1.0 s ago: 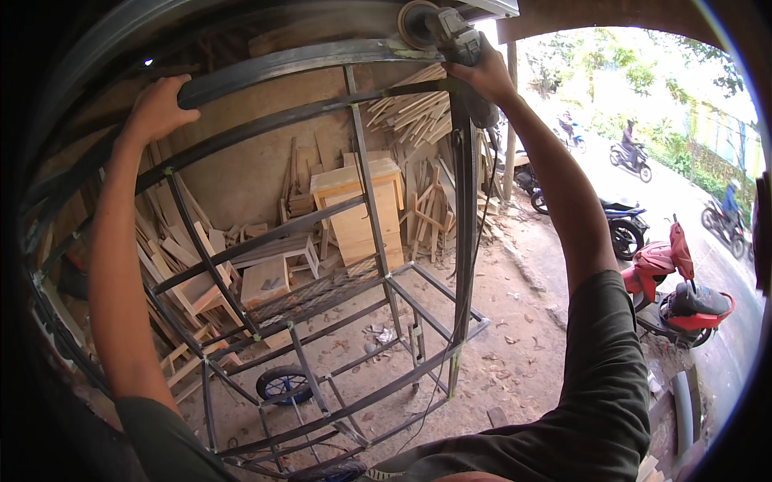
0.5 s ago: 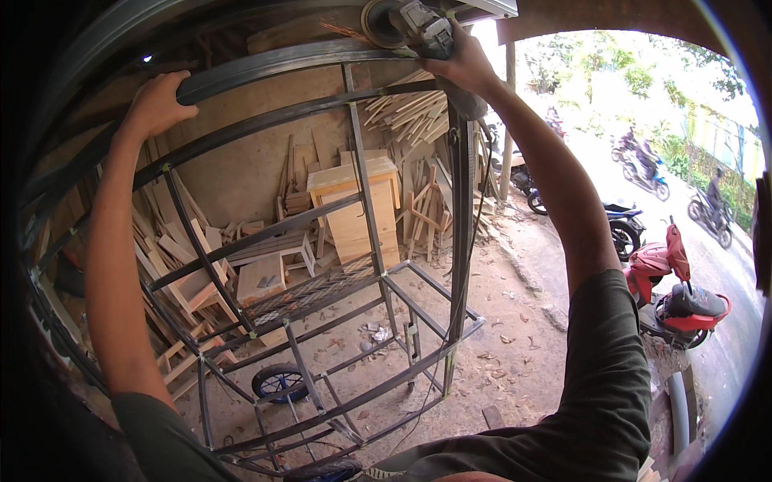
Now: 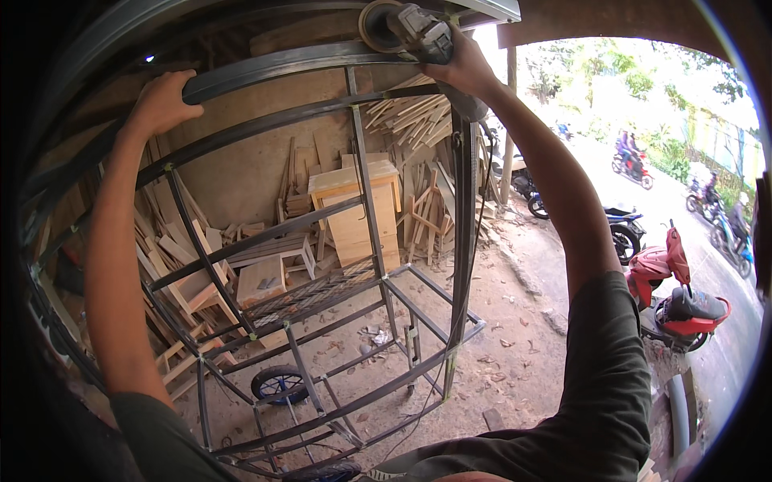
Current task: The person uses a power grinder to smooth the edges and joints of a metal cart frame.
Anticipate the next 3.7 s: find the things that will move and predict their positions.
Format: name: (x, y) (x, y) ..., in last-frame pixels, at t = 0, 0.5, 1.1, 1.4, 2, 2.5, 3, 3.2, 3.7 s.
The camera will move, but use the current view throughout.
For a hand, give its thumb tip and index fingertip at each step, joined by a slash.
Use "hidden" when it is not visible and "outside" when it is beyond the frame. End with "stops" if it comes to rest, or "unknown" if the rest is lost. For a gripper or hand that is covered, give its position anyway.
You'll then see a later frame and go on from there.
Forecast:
corded angle grinder: (432, 42) (454, 43) (489, 58) (488, 56) (484, 49) (518, 58) (559, 169) (543, 234) (546, 351)
right hand: (427, 68)/(441, 25) (446, 62)/(459, 34) (474, 70)/(487, 47) (468, 69)/(480, 44) (465, 58)/(480, 26) (505, 66)/(517, 39) (560, 142)/(560, 137) (567, 222)/(555, 209) (578, 333)/(555, 327)

